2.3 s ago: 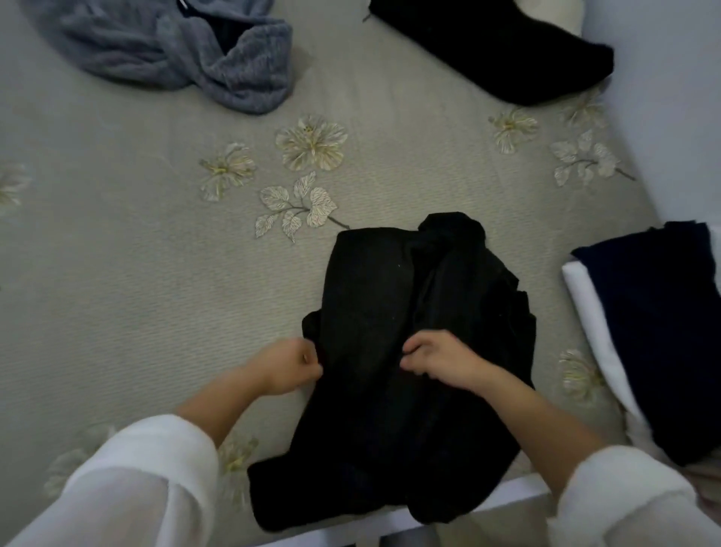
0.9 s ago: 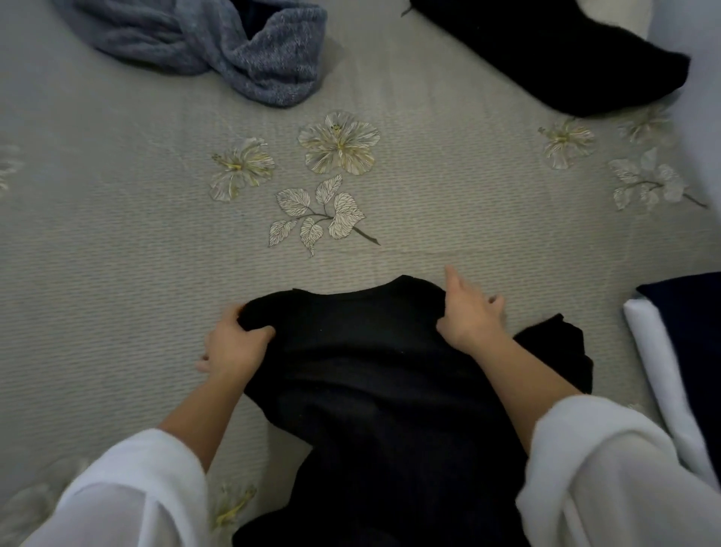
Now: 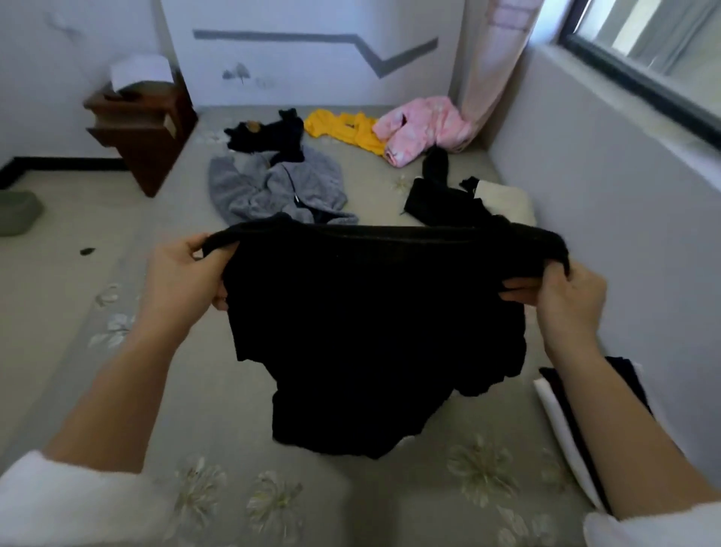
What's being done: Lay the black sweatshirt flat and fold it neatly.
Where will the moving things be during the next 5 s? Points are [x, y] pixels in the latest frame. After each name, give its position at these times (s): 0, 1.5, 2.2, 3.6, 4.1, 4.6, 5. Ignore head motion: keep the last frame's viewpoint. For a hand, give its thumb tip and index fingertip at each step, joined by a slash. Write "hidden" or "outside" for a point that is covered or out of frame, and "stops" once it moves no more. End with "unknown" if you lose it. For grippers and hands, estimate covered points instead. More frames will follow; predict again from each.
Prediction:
black sweatshirt: [372, 327] [333, 272] [339, 400] [343, 384] [344, 381] [343, 383] [368, 393]
left hand: [232, 239]/[240, 239] [215, 300]/[219, 295] [250, 536]/[251, 524] [398, 410]/[377, 379] [396, 409]/[377, 378] [398, 411]/[377, 378] [433, 441]/[423, 409]
right hand: [547, 255]/[522, 258] [468, 276]/[453, 280] [445, 524]/[443, 532] [439, 358]/[438, 352] [425, 309]/[423, 308] [489, 370]/[501, 364] [549, 396]/[544, 402]

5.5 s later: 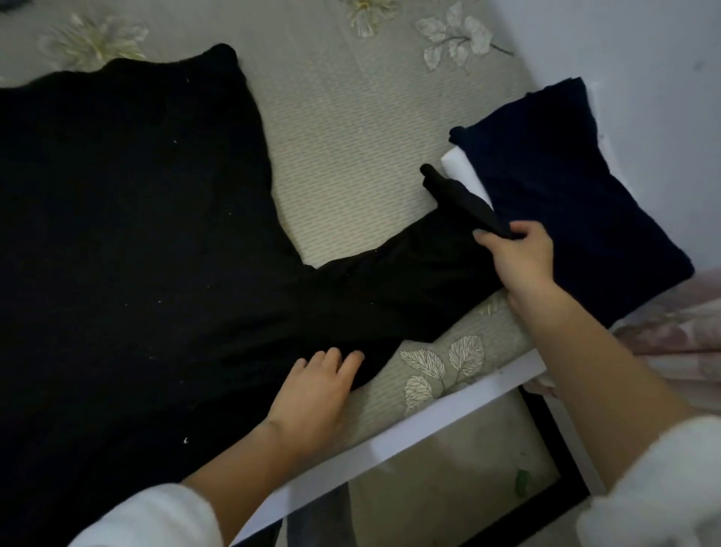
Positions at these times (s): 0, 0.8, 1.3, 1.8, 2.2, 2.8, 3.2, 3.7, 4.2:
black sweatshirt: [141, 288] [39, 292] [109, 303] [105, 296] [95, 300] [62, 302] outside [13, 307] [16, 279]
left hand: [343, 393]/[362, 340] [284, 305]/[304, 302] [57, 277]/[103, 276] [81, 210]/[18, 176] [61, 214]/[19, 144] outside outside outside outside
right hand: [476, 231]/[497, 227] [442, 145]/[415, 182] [145, 305]/[161, 279] [209, 376]/[231, 346] [206, 351]/[222, 343] outside outside outside outside

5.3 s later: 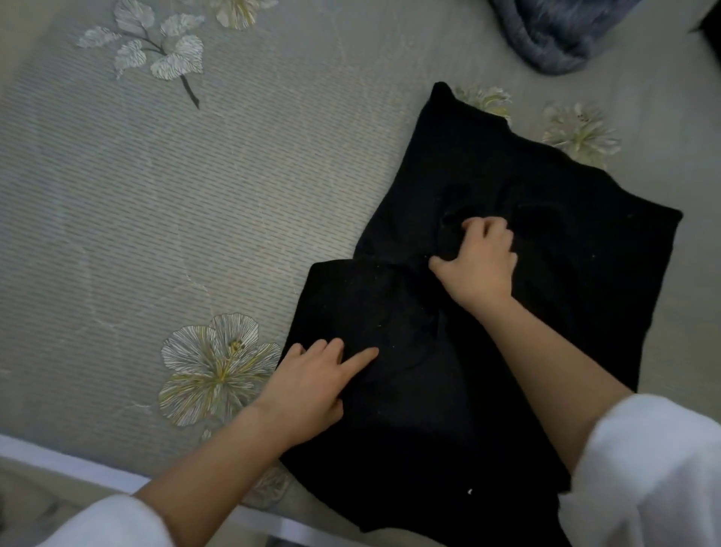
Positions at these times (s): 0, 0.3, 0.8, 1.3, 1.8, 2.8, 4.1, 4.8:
black sweatshirt: [479, 333] [475, 327] [484, 331] [487, 332] [495, 347] [495, 347] [495, 347] [508, 450]
left hand: [346, 387]/[379, 330] [351, 374]/[390, 319] [371, 382]/[404, 331] [431, 403]/[448, 365] [393, 381]/[393, 327] [349, 309]/[344, 273] [355, 485]/[387, 442] [443, 528]/[384, 543]
right hand: [432, 251]/[470, 225] [483, 236]/[474, 233] [557, 257]/[570, 251] [604, 275]/[628, 263] [507, 348]/[531, 312] [443, 404]/[447, 404] outside/[547, 508] outside

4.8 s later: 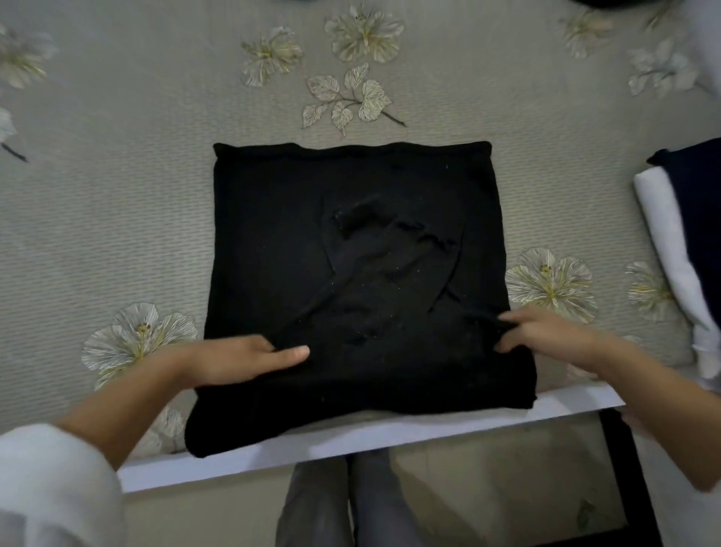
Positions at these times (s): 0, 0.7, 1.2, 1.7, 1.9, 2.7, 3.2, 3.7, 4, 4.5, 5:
black sweatshirt: [360, 288] [360, 227] [352, 225] [352, 225] [350, 230] [295, 213] [275, 225] [279, 226] [288, 232] [252, 271] [249, 276]
left hand: [312, 359]/[286, 399] [270, 147]/[267, 143] [347, 247]/[343, 210] [354, 278]/[332, 238] [370, 283]/[364, 225] [270, 226]/[297, 225] [192, 230]/[226, 237] [217, 259]/[187, 225] [233, 289]/[206, 262] [151, 262]/[85, 254] [191, 308]/[133, 311]
right hand: [497, 351]/[492, 352] [474, 153]/[472, 154] [410, 236]/[416, 205] [485, 257]/[506, 234] [489, 256]/[524, 248] [355, 199]/[343, 177] [215, 244]/[239, 225] [272, 245]/[272, 193] [325, 244]/[365, 214] [289, 265]/[285, 269] [319, 235]/[342, 199]

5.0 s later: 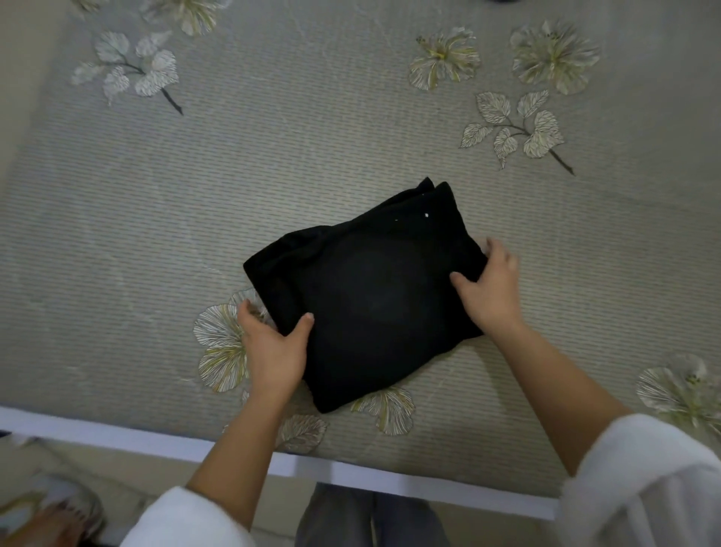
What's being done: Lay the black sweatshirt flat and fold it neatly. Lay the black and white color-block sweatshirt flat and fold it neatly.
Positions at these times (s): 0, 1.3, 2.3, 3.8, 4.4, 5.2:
black sweatshirt: [370, 293] [700, 339] outside outside stops
left hand: [310, 313]/[251, 297] outside outside outside/[694, 94] outside/[698, 89] [676, 244]/[713, 190]
right hand: [452, 271]/[485, 238] outside outside outside outside unknown

